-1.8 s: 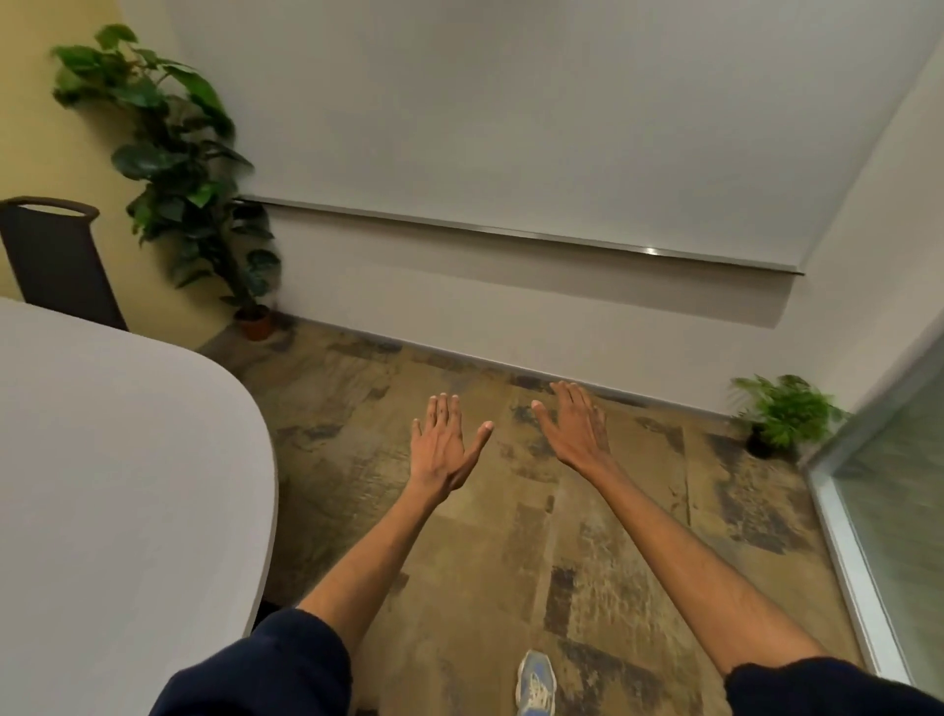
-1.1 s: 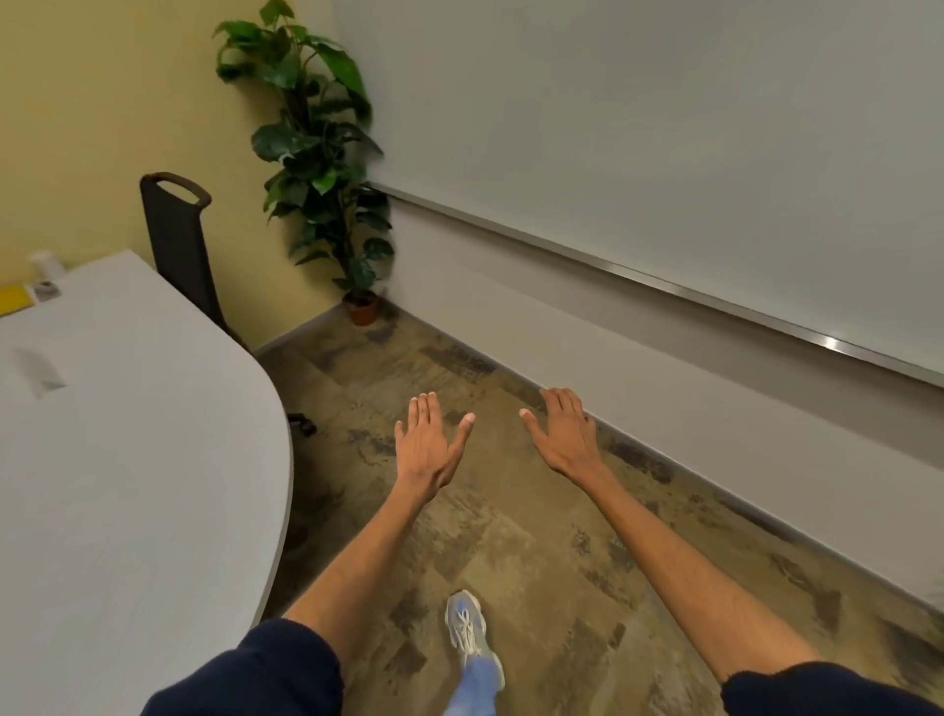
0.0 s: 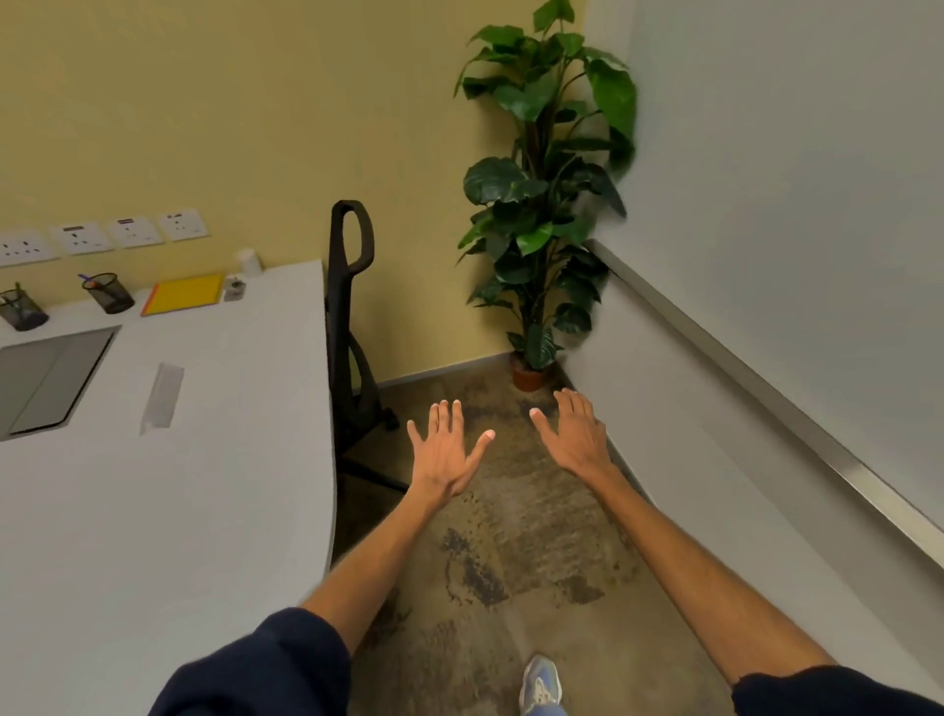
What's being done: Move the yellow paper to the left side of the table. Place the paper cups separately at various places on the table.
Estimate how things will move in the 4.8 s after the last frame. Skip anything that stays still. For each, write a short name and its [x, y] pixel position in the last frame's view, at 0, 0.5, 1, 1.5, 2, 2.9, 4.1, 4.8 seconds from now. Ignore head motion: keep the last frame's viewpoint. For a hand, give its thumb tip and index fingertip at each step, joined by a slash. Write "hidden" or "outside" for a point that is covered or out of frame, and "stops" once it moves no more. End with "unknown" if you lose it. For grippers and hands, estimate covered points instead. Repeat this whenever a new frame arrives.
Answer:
white paper cup: [249, 261] [249, 261] [249, 261] [249, 261] [249, 261] [249, 261] [243, 271] [237, 276]
left hand: [490, 431]/[453, 400] [492, 316]/[459, 303] [448, 232]/[421, 225] [381, 179]/[359, 175] [319, 192]/[295, 196] [258, 246]/[238, 256] [260, 248]/[230, 258] [255, 251]/[222, 256]
right hand: [535, 411]/[558, 392] [518, 302]/[532, 290] [469, 231]/[478, 223] [406, 198]/[410, 190] [338, 182]/[334, 181] [267, 234]/[255, 226] [245, 254]/[229, 261] [241, 255]/[225, 269]

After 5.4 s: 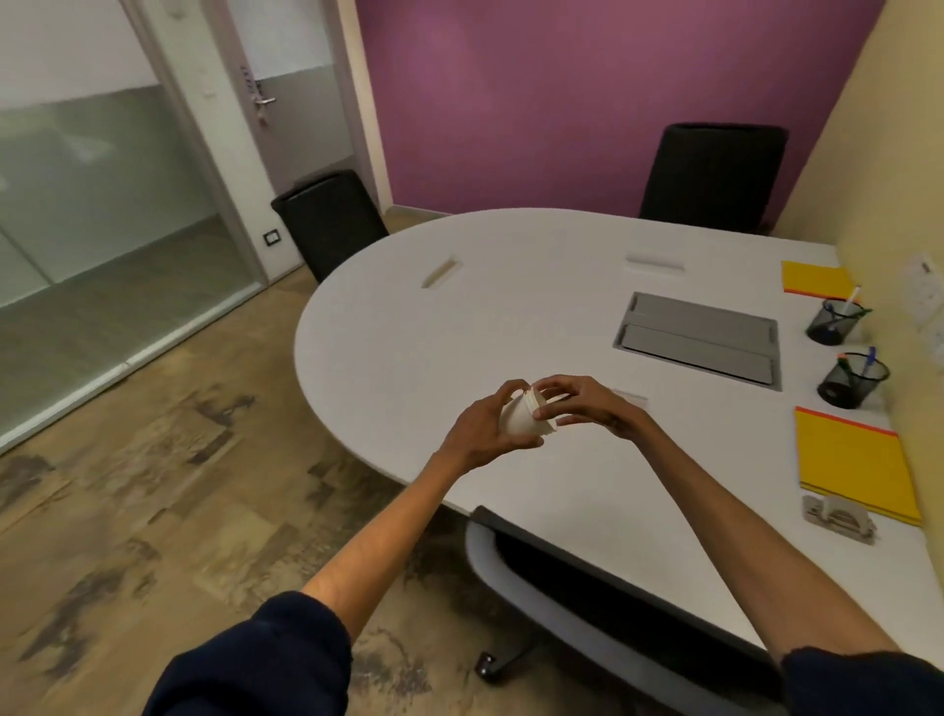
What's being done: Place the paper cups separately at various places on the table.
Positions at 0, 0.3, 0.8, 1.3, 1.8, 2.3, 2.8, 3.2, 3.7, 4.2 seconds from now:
white paper cup: hidden [423, 391] [385, 374] [472, 336] [527, 361] [527, 366] stops
white paper cup: hidden hidden hidden hidden hidden hidden hidden hidden [332, 323] [252, 299]
white paper cup: [522, 415] [402, 402] [331, 400] [406, 344] [442, 353] [432, 354] [428, 348] [398, 333] [320, 329] [232, 313]
left hand: [544, 442]/[529, 388] [419, 428]/[403, 378] [351, 413]/[328, 378] [419, 357]/[402, 330] [451, 364]/[442, 338] [438, 365]/[432, 338] [432, 360]/[426, 336] [405, 344]/[399, 319] [332, 339]/[323, 315] [248, 324]/[236, 303]
right hand: [537, 415]/[531, 393] [421, 400]/[420, 375] [384, 373]/[388, 347] [461, 341]/[470, 317] [509, 360]/[532, 339] [509, 365]/[535, 343] [475, 340]/[498, 328] [397, 322]/[404, 325] [321, 322]/[327, 322] [250, 293]/[257, 289]

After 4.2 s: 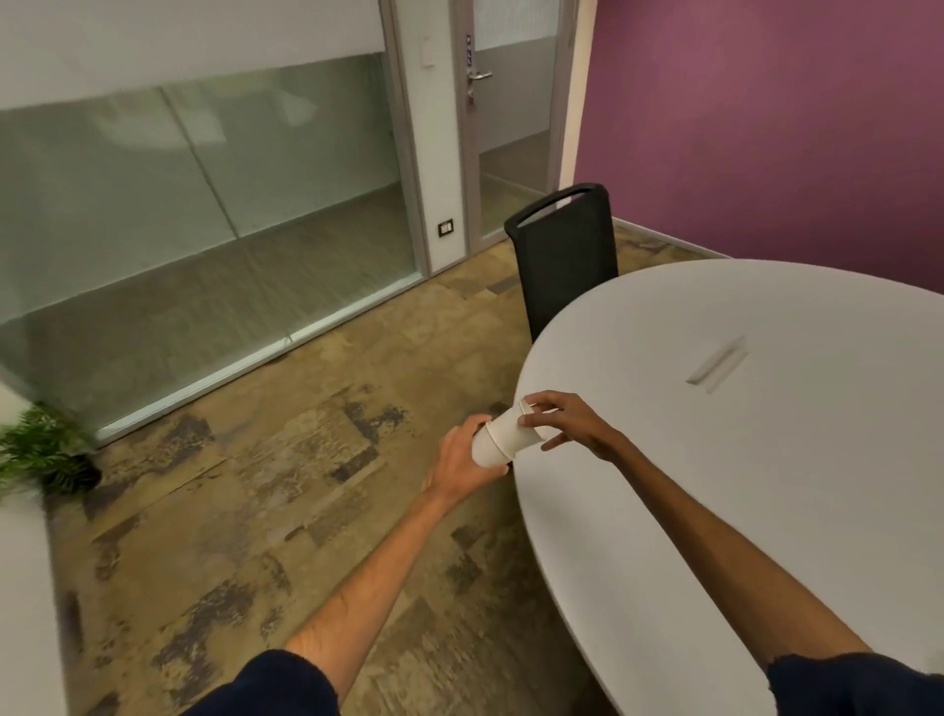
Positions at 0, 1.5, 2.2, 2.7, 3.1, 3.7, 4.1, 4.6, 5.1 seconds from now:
white paper cup: [518, 427] [512, 279] [610, 316] [672, 351] [683, 357] [678, 357] [675, 357] [675, 357] hidden
white paper cup: [488, 446] [474, 287] [559, 293] [617, 311] [616, 318] [626, 302] [627, 249] [585, 177] [499, 147]
left hand: [509, 471]/[491, 422] [475, 300]/[481, 276] [551, 305]/[573, 286] [607, 322]/[631, 306] [606, 325]/[630, 314] [615, 312]/[638, 296] [621, 264]/[643, 233] [578, 189]/[591, 166] [495, 164]/[502, 139]
right hand: [522, 421]/[523, 405] [515, 271]/[530, 270] [605, 311]/[641, 325] [654, 349]/[702, 360] [666, 356]/[715, 367] [673, 324]/[709, 334] [630, 247]/[654, 254] [583, 180]/[599, 173] [497, 148]/[509, 140]

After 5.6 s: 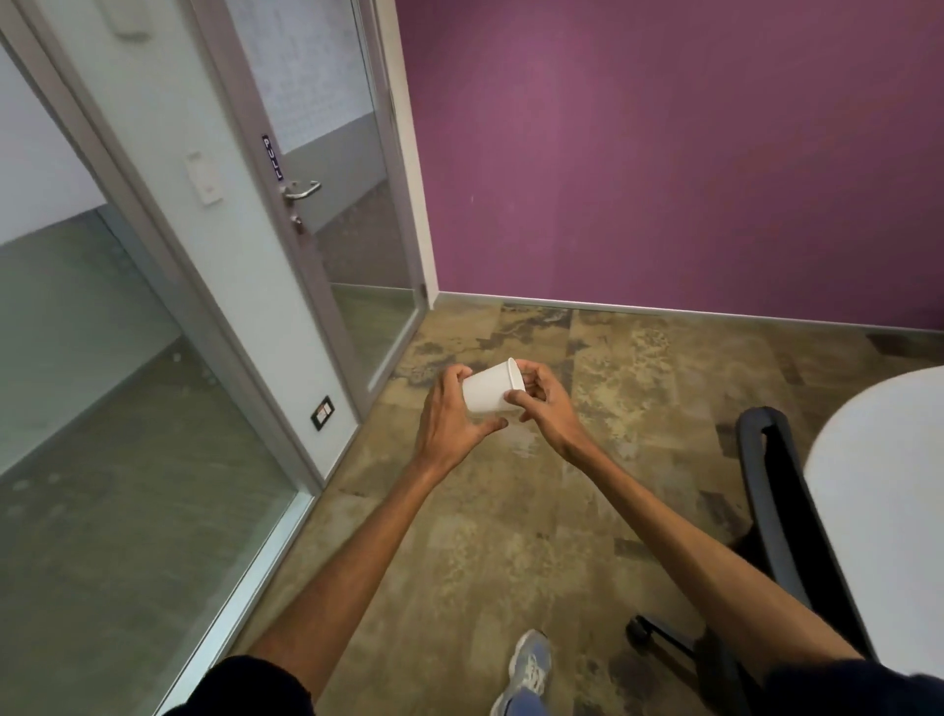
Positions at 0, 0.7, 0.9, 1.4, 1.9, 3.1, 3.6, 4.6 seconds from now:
white paper cup: [493, 387] [572, 273] [604, 266] [683, 226] [771, 221] outside outside outside
left hand: [507, 425]/[467, 376] [573, 279]/[560, 269] [606, 278]/[596, 261] [680, 234]/[671, 212] [763, 228]/[766, 218] outside outside outside
right hand: [507, 396]/[511, 370] [579, 275]/[589, 265] [610, 271]/[621, 261] [683, 230]/[703, 226] [768, 225]/[792, 222] outside outside outside

